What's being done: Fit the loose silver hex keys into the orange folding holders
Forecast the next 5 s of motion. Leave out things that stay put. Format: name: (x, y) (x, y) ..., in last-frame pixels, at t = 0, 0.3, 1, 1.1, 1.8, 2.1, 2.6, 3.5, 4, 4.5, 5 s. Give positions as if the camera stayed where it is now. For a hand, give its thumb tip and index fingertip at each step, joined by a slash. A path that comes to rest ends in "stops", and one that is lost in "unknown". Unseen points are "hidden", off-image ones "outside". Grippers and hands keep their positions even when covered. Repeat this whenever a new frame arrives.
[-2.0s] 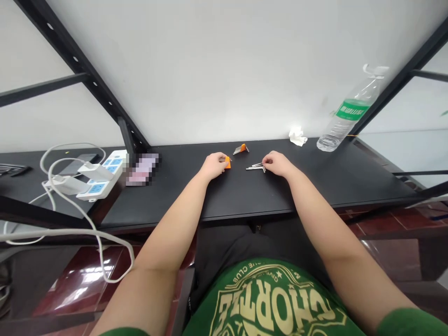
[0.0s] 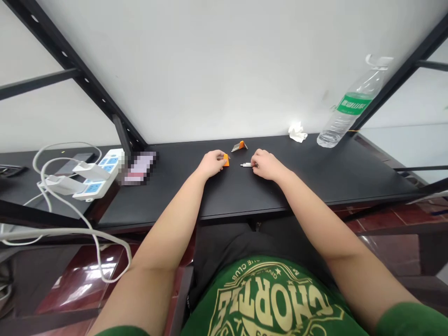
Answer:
orange hex key holder: (226, 161) (227, 160) (226, 160) (226, 160) (226, 160) (226, 158) (228, 158) (234, 156) (229, 156) (230, 156) (232, 159)
thin silver hex key: hidden hidden (256, 156) (259, 156) (253, 156) hidden hidden hidden (260, 149) (264, 150) (264, 152)
right hand: (256, 167)/(253, 168) (256, 166)/(254, 167) (262, 161)/(262, 161) (264, 161)/(263, 160) (251, 162)/(250, 161) unknown

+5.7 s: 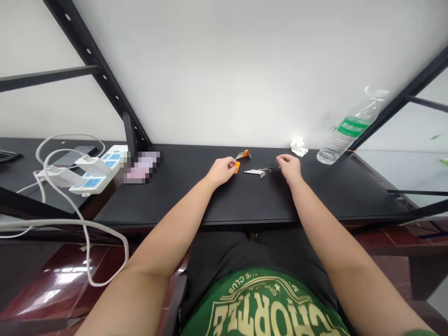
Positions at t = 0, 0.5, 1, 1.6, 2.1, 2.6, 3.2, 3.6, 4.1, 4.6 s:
large silver hex key: hidden hidden hidden hidden hidden hidden (253, 176) (246, 171) stops
right hand: (277, 158)/(275, 159) (277, 166)/(275, 165) (272, 171)/(268, 167) (265, 173)/(261, 172) (261, 171)/(262, 170) (266, 170)/(265, 172) (261, 179)/(260, 179) (254, 172)/(254, 174) (252, 172)/(249, 175) (268, 169)/(265, 169)

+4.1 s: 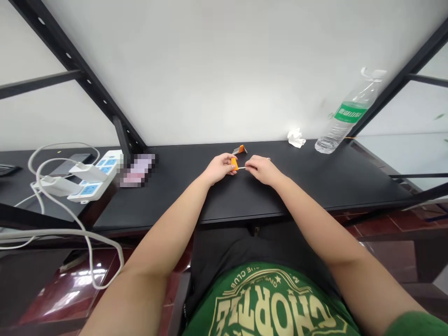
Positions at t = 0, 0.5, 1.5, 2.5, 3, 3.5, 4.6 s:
left hand: (237, 167)/(237, 160) (237, 167)/(236, 158) (235, 168)/(234, 164) (239, 168)/(235, 164) (245, 172)/(242, 168) (241, 172)/(239, 170) (236, 167)/(237, 166)
right hand: (247, 167)/(244, 170) (264, 163)/(262, 163) (251, 167)/(251, 168) (250, 168)/(250, 168) (243, 171)/(244, 166) (252, 164)/(253, 166) (267, 159)/(263, 159)

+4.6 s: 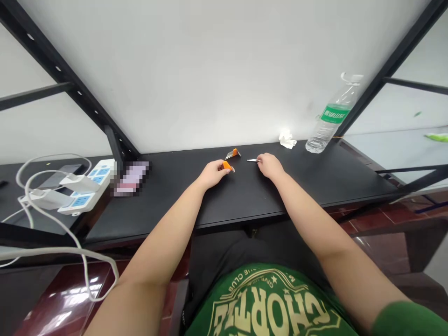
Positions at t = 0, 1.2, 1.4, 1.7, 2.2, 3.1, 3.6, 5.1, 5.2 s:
orange hex key holder: (227, 166) (230, 170) (230, 168) (230, 170) (236, 172) (230, 169) (228, 170) (235, 174) (235, 173)
silver hex key: hidden hidden hidden hidden hidden hidden (253, 167) (240, 171) (240, 171)
left hand: (230, 171)/(231, 170) (233, 174)/(232, 176) (234, 174)/(232, 173) (235, 176)/(233, 168) (241, 181)/(241, 163) (233, 176)/(232, 171) (231, 176)/(230, 170) (235, 179)/(234, 175) (235, 179)/(234, 175)
right hand: (260, 162)/(257, 162) (244, 173)/(245, 174) (245, 172)/(247, 173) (244, 173)/(247, 174) (236, 171)/(244, 173) (261, 162)/(258, 161) (258, 169)/(258, 172) (241, 173)/(242, 170) (241, 172)/(243, 172)

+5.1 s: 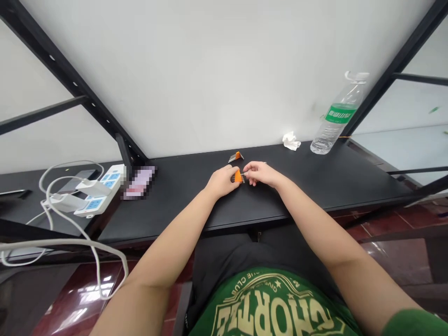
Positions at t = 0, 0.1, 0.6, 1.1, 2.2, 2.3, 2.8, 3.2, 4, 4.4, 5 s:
slim silver hex key: hidden hidden hidden (257, 162) (242, 173) (242, 175) (243, 175) (243, 173) (243, 172) stops
left hand: (238, 181)/(237, 178) (238, 181)/(237, 178) (239, 180)/(240, 175) (236, 180)/(234, 174) (239, 181)/(239, 173) (239, 181)/(240, 172) (239, 182)/(241, 173) (239, 180)/(242, 170) stops
right hand: (244, 175)/(244, 173) (243, 175)/(245, 175) (237, 172)/(243, 172) (264, 166)/(260, 167) (247, 178)/(246, 177) (247, 180)/(244, 178) (245, 176)/(240, 176) (245, 173)/(241, 174) (249, 173)/(244, 172) stops

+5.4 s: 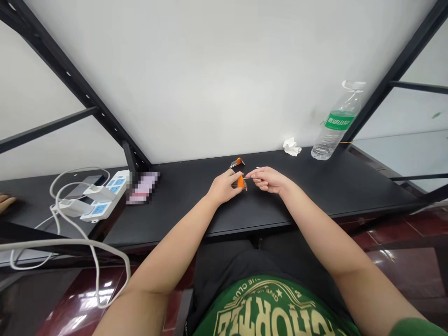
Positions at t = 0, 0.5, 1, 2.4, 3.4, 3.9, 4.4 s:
small silver hex key: (260, 168) (260, 168) (260, 168) (253, 178) (247, 181) (245, 176) hidden
right hand: (250, 178)/(247, 177) (241, 177)/(249, 179) (240, 179)/(244, 179) (259, 179)/(258, 181) (250, 183)/(251, 183) (242, 176)/(248, 177) (241, 181)/(240, 179)

